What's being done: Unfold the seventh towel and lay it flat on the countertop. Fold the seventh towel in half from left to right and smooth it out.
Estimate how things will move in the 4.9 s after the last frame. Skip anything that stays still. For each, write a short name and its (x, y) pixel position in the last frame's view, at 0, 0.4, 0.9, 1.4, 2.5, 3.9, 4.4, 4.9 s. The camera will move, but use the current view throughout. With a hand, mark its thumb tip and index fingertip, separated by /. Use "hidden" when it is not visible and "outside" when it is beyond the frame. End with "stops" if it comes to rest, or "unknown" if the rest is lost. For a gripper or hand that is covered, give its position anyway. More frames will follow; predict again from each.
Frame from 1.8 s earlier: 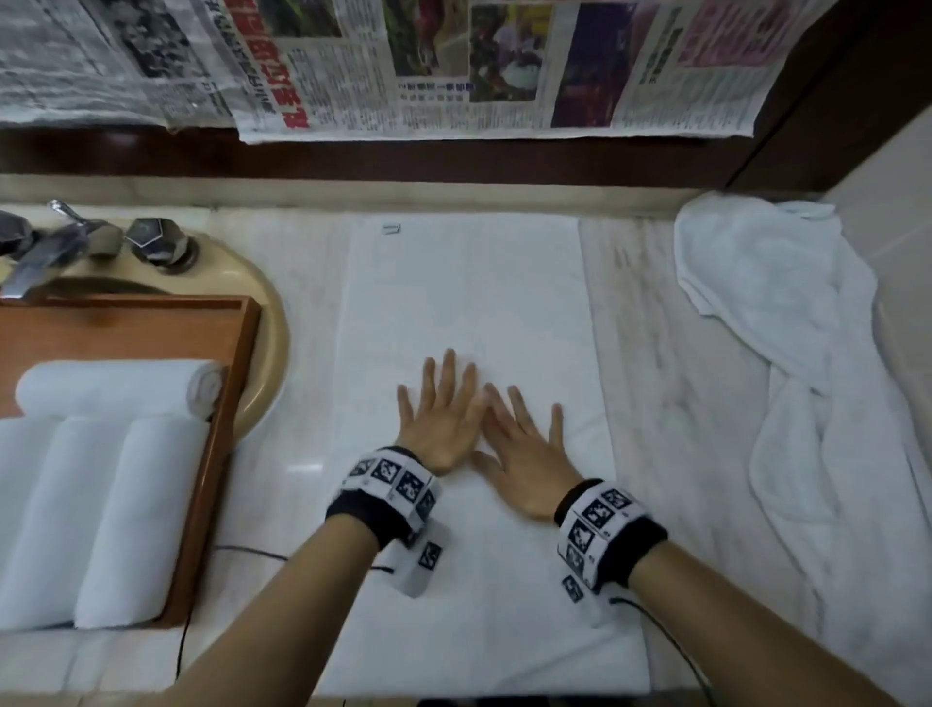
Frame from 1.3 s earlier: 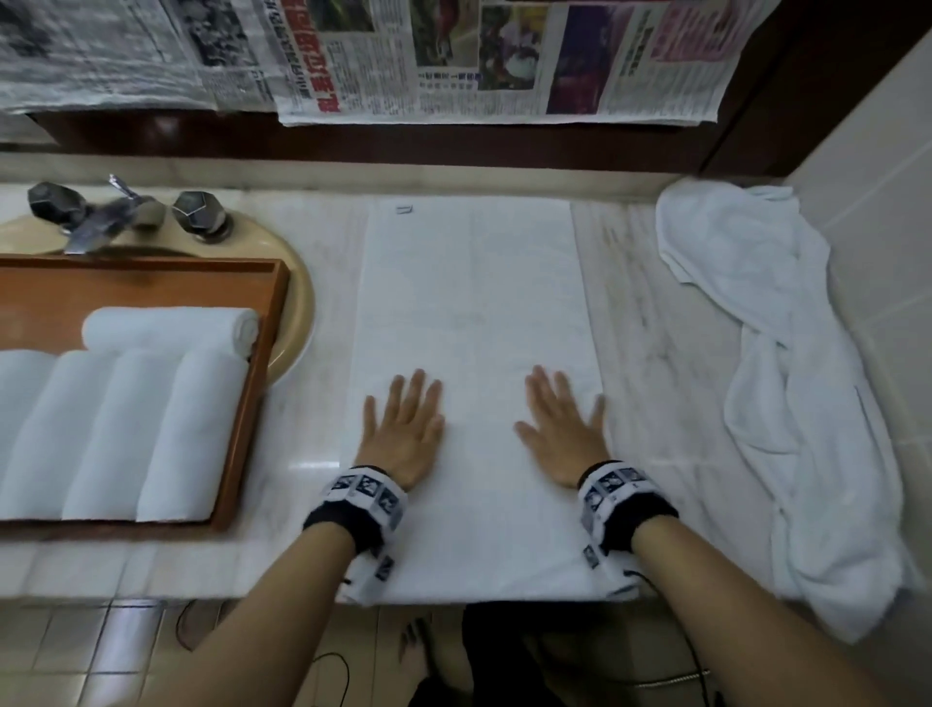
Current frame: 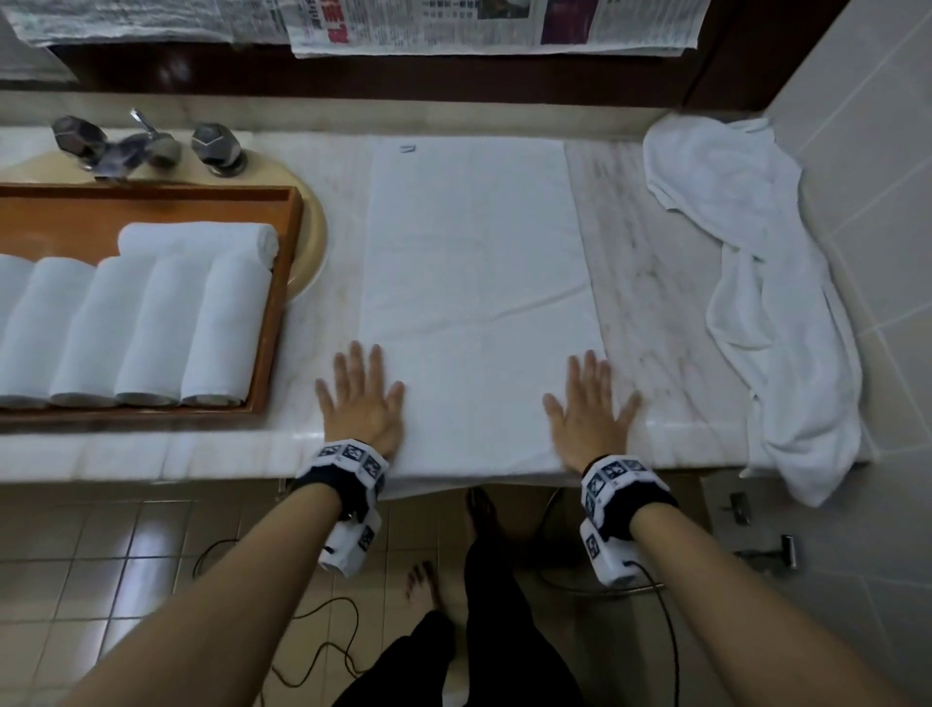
white hand towel: (478, 299) (478, 299) (478, 299) (478, 299) (483, 301) (436, 300) stops
left hand: (400, 385)/(375, 350) (433, 336)/(415, 311) (442, 250)/(416, 231) (414, 243)/(393, 216) (410, 218)/(406, 204) (378, 208)/(377, 225) (373, 201)/(375, 218) (364, 209)/(370, 222)
right hand: (549, 397)/(573, 362) (519, 342)/(533, 309) (523, 268)/(548, 240) (526, 246)/(542, 217) (528, 131)/(529, 129) (405, 113)/(404, 119) (412, 133)/(409, 136) (404, 134)/(407, 130)

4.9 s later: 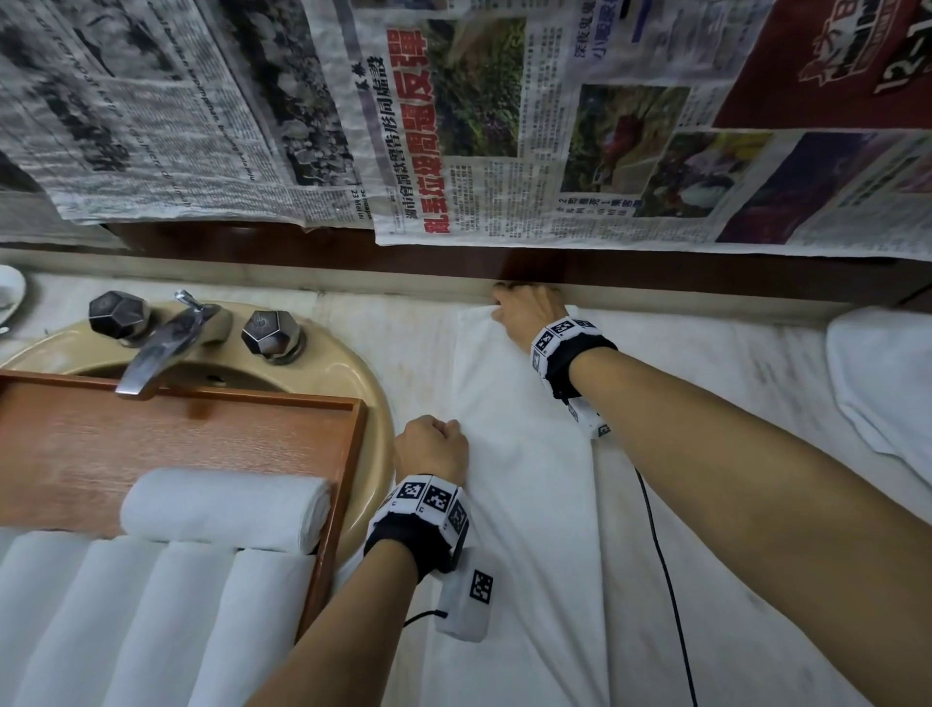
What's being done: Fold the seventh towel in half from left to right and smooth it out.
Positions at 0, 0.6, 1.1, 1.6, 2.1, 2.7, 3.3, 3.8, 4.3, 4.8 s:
white hand towel: (527, 518) (522, 514) (518, 539) (524, 575) (521, 593) (521, 596) (516, 607) (517, 608) (518, 628) (515, 625)
left hand: (445, 422)/(450, 439) (454, 421)/(448, 443) (462, 417)/(442, 431) outside outside outside outside outside outside outside
right hand: (499, 309)/(502, 301) (501, 399)/(481, 353) (577, 531)/(564, 486) (597, 690)/(583, 593) (599, 696)/(581, 626) outside/(593, 641) outside outside outside outside

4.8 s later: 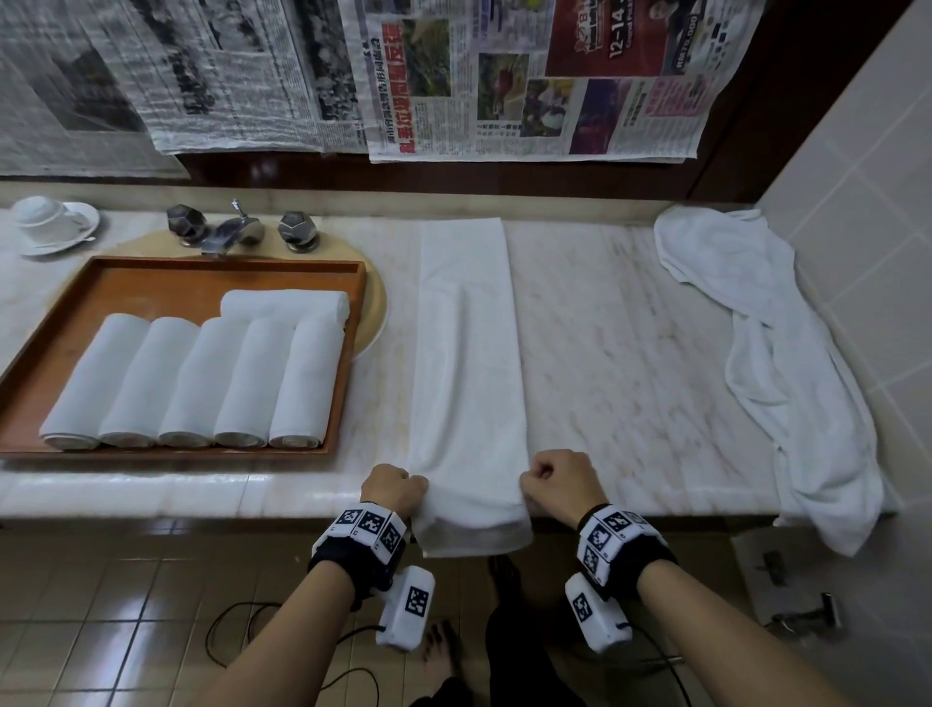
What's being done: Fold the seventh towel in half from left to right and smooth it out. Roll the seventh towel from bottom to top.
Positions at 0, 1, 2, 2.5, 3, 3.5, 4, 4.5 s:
white hand towel: (469, 376) (469, 375) (467, 369) (469, 361) (473, 348) stops
left hand: (420, 484)/(414, 495) (422, 453)/(403, 438) (424, 361)/(405, 353) (431, 317)/(409, 316) (469, 280)/(448, 261) (483, 257)/(473, 244) (456, 284)/(453, 259) (464, 303)/(464, 278)
right hand: (530, 479)/(537, 492) (509, 463)/(519, 441) (513, 370)/(505, 353) (508, 322)/(501, 313) (502, 304)/(494, 270) (497, 307)/(498, 274) (490, 286)/(504, 261) (486, 317)/(488, 288)

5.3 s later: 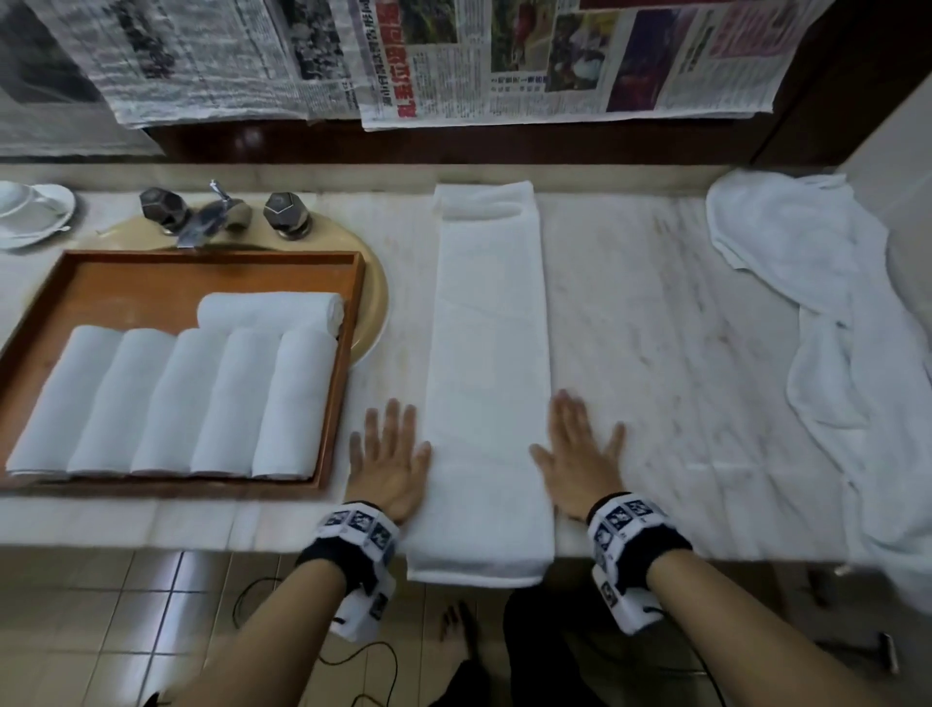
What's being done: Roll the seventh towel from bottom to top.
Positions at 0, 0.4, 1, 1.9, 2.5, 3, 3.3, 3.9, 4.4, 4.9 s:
white hand towel: (488, 372) (488, 372) (489, 347) (490, 355) (491, 377) (494, 370) (494, 370) (488, 350) stops
left hand: (430, 442)/(411, 405) (430, 458)/(409, 420) (455, 398)/(445, 357) (460, 462)/(443, 416) (459, 399)/(428, 369) (488, 338)/(466, 313) (462, 331)/(441, 299) (486, 331)/(482, 296) (447, 437)/(443, 393) (436, 482)/(435, 437)
right hand: (533, 444)/(556, 401) (527, 467)/(556, 423) (510, 404)/(523, 360) (513, 474)/(529, 424) (519, 429)/(528, 383) (523, 370)/(524, 337) (524, 373)/(525, 339) (502, 354)/(501, 314) (513, 435)/(525, 389) (518, 478)/(528, 429)

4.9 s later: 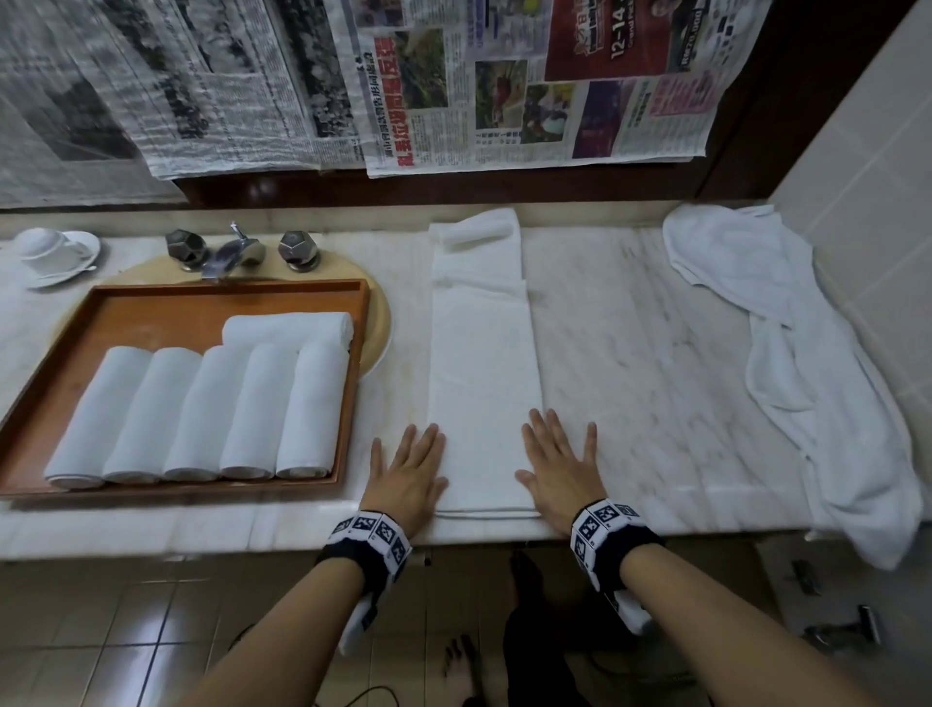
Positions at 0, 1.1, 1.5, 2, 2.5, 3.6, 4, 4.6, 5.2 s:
left hand: (444, 474)/(441, 437) (444, 489)/(442, 485) (443, 483)/(448, 488) (452, 490)/(448, 482) (452, 481)/(451, 482) (455, 471)/(456, 468) (473, 485)/(465, 467) (468, 463)/(472, 455) (483, 492)/(474, 477)
right hand: (518, 466)/(524, 424) (549, 487)/(545, 491) (547, 489)/(538, 494) (538, 486)/(532, 482) (542, 471)/(540, 473) (533, 468)/(533, 468) (524, 508)/(528, 496) (528, 469)/(535, 462) (531, 495)/(525, 481)

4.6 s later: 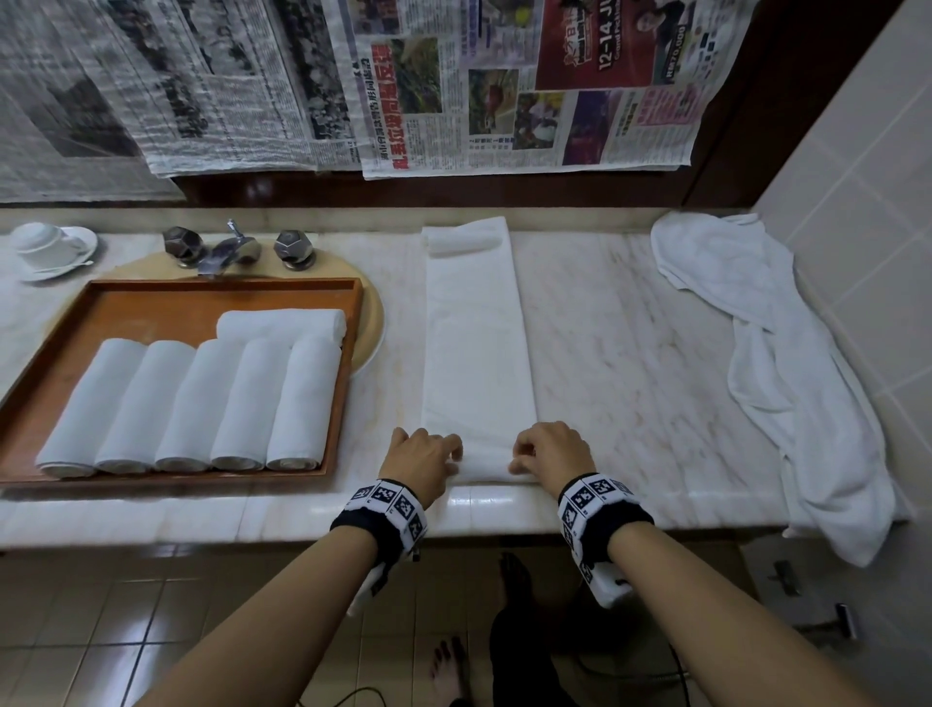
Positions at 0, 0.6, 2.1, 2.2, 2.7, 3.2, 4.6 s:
left hand: (455, 456)/(459, 449) (469, 485)/(460, 470) (460, 464)/(477, 451) (468, 474)/(481, 452) (465, 461)/(476, 446) (472, 441)/(475, 438) (460, 457)/(476, 434)
right hand: (513, 463)/(520, 456) (516, 488)/(510, 475) (510, 482)/(493, 448) (514, 460)/(489, 438) (510, 453)/(496, 454) (510, 462)/(491, 443) (498, 454)/(490, 434)

